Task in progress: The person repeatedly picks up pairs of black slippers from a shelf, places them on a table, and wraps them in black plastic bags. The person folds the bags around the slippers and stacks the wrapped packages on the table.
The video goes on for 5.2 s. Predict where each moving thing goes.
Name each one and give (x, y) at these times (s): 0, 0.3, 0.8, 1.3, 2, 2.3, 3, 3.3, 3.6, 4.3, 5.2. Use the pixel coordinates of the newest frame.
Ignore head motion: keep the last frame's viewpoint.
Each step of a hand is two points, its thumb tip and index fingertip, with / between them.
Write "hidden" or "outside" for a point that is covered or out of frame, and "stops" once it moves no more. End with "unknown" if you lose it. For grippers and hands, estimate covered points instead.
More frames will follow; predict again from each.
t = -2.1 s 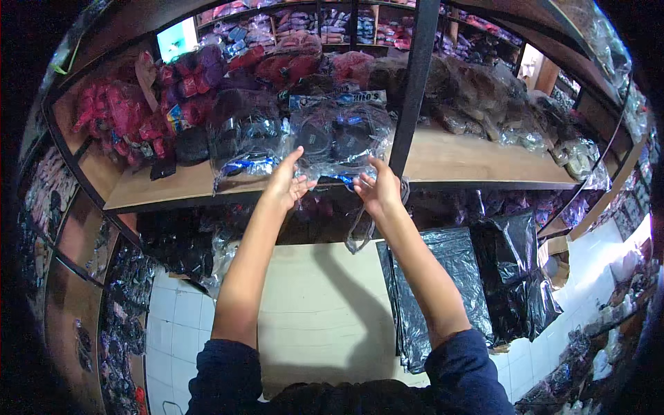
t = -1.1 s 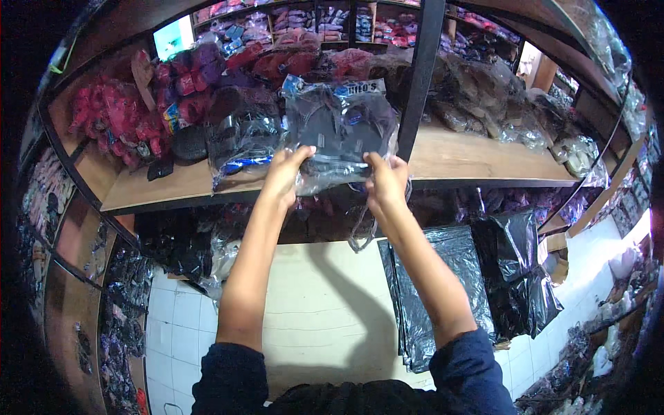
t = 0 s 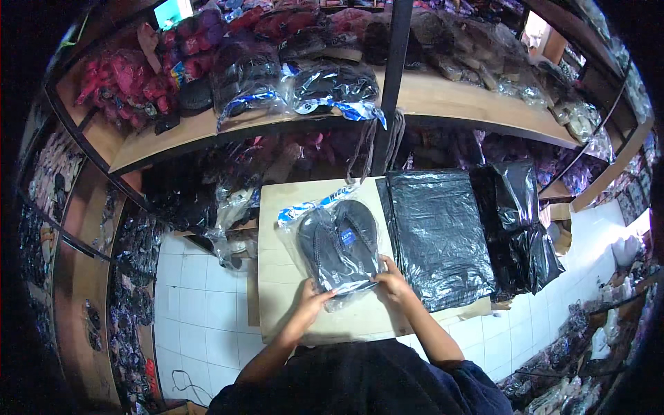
black slippers in clear plastic wrap with blue header: (336, 245) (338, 246) (342, 243) (322, 261) (332, 263) (339, 273) (338, 269) (337, 266) (339, 268) (336, 273) (335, 297)
left hand: (334, 291)/(327, 282) (322, 274)/(298, 267) (318, 233)/(306, 217) (328, 313)/(304, 295) (298, 254)/(290, 251) (304, 288)/(296, 291) (293, 237)/(308, 241) (295, 242)/(308, 241) (298, 271)/(310, 246) (296, 259)/(302, 248) (323, 257)/(342, 262)
right hand: (373, 278)/(378, 255) (373, 275)/(398, 266) (382, 264)/(384, 263) (359, 221)/(369, 215) (363, 261)/(368, 257) (364, 251)/(370, 244) (376, 231)/(377, 230) (380, 239)/(375, 229) (385, 241)/(379, 236) (394, 229)/(386, 231) (344, 277)/(349, 270)

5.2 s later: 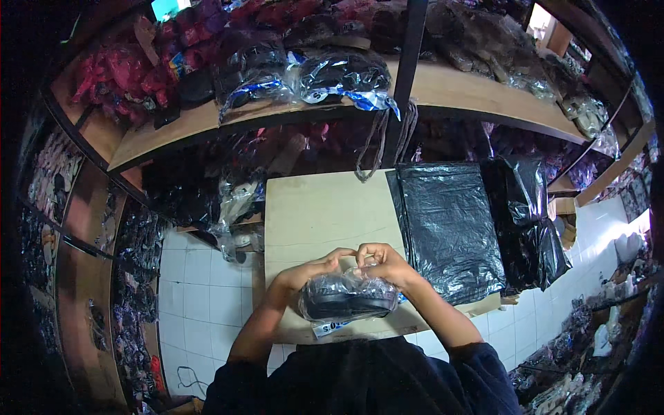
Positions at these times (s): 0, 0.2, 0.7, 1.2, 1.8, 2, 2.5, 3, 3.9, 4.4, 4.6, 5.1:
black slippers in clear plastic wrap with blue header: (349, 298) (351, 296) (358, 303) (358, 307) (364, 283) (362, 286) (370, 315) (395, 319) (475, 328) (467, 337) (464, 342) (465, 333)
left hand: (335, 255)/(355, 259) (317, 246)/(327, 253) (334, 319)/(331, 280) (336, 306)/(328, 276) (345, 234)/(339, 213) (347, 224)/(348, 198) (355, 267)/(369, 254) (384, 271)/(393, 265) (468, 296)/(464, 271) (460, 303)/(458, 281) (458, 308)/(459, 291) (459, 298)/(459, 286)
right hand: (357, 276)/(363, 269) (359, 270)/(365, 265) (367, 272)/(373, 266) (385, 297)/(379, 283) (387, 268)/(401, 210) (391, 256)/(391, 207) (401, 289)/(382, 267) (425, 288)/(409, 274) (494, 296)/(475, 285) (485, 300)/(474, 298) (485, 305)/(476, 302) (482, 298)/(471, 287)

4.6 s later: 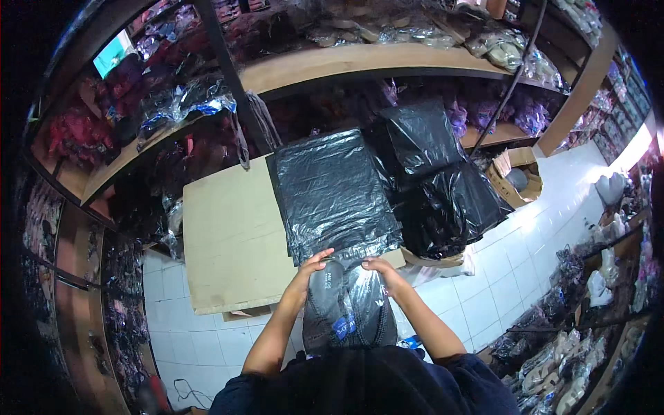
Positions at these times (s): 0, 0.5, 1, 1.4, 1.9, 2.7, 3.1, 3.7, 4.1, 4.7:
black slippers in clear plastic wrap with blue header: (349, 305) (363, 298) (374, 286) (375, 279) (371, 272) (368, 271) (366, 272) (364, 271) (364, 266) (362, 265)
left hand: (324, 266)/(334, 251) (339, 260)/(345, 249) (342, 254)/(353, 250) (343, 246)/(355, 242) (338, 242)/(345, 235) (336, 242)/(338, 242) (333, 242)/(332, 241) (341, 255)/(324, 248) (333, 253)/(311, 243) (315, 260)/(305, 260)
right hand: (365, 263)/(360, 262) (375, 258)/(369, 249) (377, 244)/(374, 237) (377, 238)/(378, 224) (374, 234)/(372, 219) (372, 231)/(370, 223) (371, 236)/(368, 227) (371, 238)/(381, 226) (375, 226)/(377, 215) (391, 220)/(397, 218)

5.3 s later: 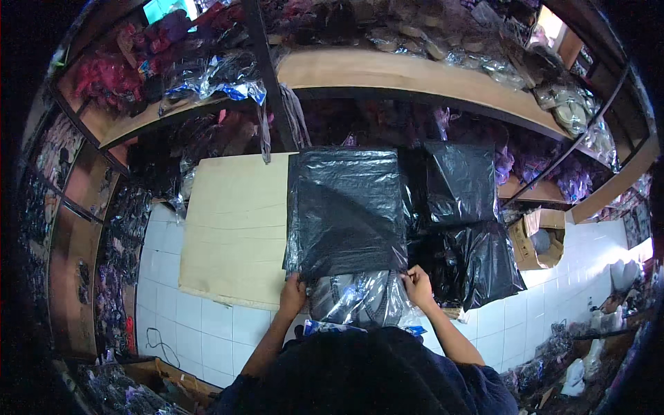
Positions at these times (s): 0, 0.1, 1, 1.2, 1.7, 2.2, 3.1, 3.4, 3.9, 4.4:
black slippers in clear plastic wrap with blue header: (355, 294) (356, 295) (353, 202) (348, 197) (323, 234) (328, 267) (310, 254) hidden hidden hidden
black plastic bag: (349, 216) (349, 222) (358, 217) (366, 211) (348, 252) (337, 284) (330, 266) (331, 248) (343, 251) (344, 263)
left hand: (303, 284)/(299, 277) (302, 288)/(297, 279) (286, 205)/(295, 208) (258, 188)/(272, 188) (229, 221)/(250, 226) (198, 294)/(213, 251) (253, 252)/(255, 245) (241, 243)/(245, 255) (262, 241)/(255, 249) (262, 248)/(245, 211)
right hand: (402, 276)/(408, 278) (403, 284)/(408, 281) (430, 206)/(427, 216) (480, 193)/(474, 208) (478, 229)/(469, 245) (464, 262)/(455, 280) (433, 262)/(440, 259) (445, 251)/(449, 258) (452, 240)/(456, 252) (448, 253)/(467, 241)

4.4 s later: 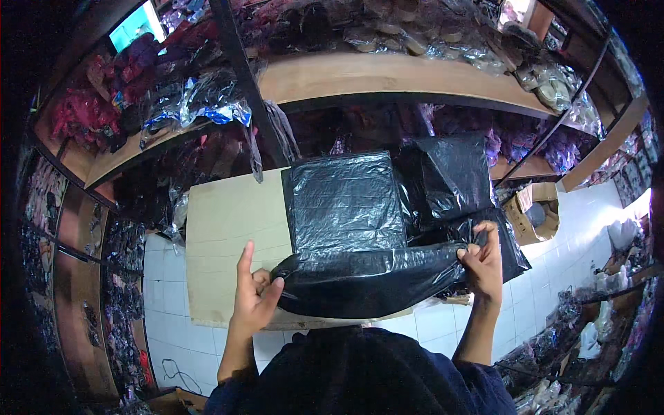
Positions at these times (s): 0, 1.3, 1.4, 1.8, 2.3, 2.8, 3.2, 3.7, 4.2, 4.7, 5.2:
black plastic bag: (365, 281) (358, 275) (356, 273) (357, 269) (353, 266) (346, 251) (367, 259) (460, 262) (479, 248) (491, 247) (486, 247)
left hand: (279, 279)/(255, 245) (285, 276)/(294, 269) (288, 273)/(295, 269) (315, 289)/(305, 273) (310, 274)/(303, 268) (290, 243)/(297, 251) (311, 248)/(315, 264) (424, 246)/(415, 267) (449, 225)/(443, 246) (470, 228)/(442, 229) (494, 240)/(479, 221)
right hand: (460, 253)/(476, 239) (424, 262)/(417, 254) (421, 259)/(415, 253) (415, 262)/(411, 256) (399, 262)/(398, 258) (401, 244)/(397, 246) (431, 250)/(425, 257) (506, 242)/(504, 257) (504, 214)/(503, 221) (510, 229)/(516, 206) (495, 237)/(496, 216)

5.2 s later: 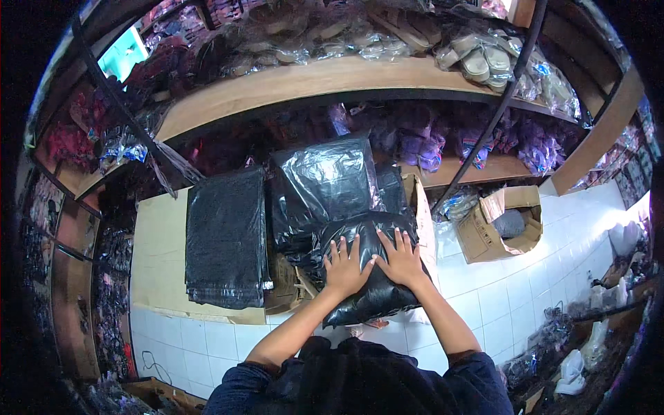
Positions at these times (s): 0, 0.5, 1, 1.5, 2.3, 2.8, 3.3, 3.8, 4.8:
black slippers in clear plastic wrap with blue header: (127, 142) (127, 142) (127, 142) (127, 142) (127, 142) (127, 142) (127, 142) (127, 142) (144, 131)
right hand: (376, 258)/(382, 231) (376, 259)/(382, 232) (378, 260)/(386, 231) (350, 295)/(351, 263) (188, 330)/(186, 311) (161, 322)/(159, 305) (143, 263)/(145, 249) (138, 213)/(143, 204) (156, 138)/(169, 143)

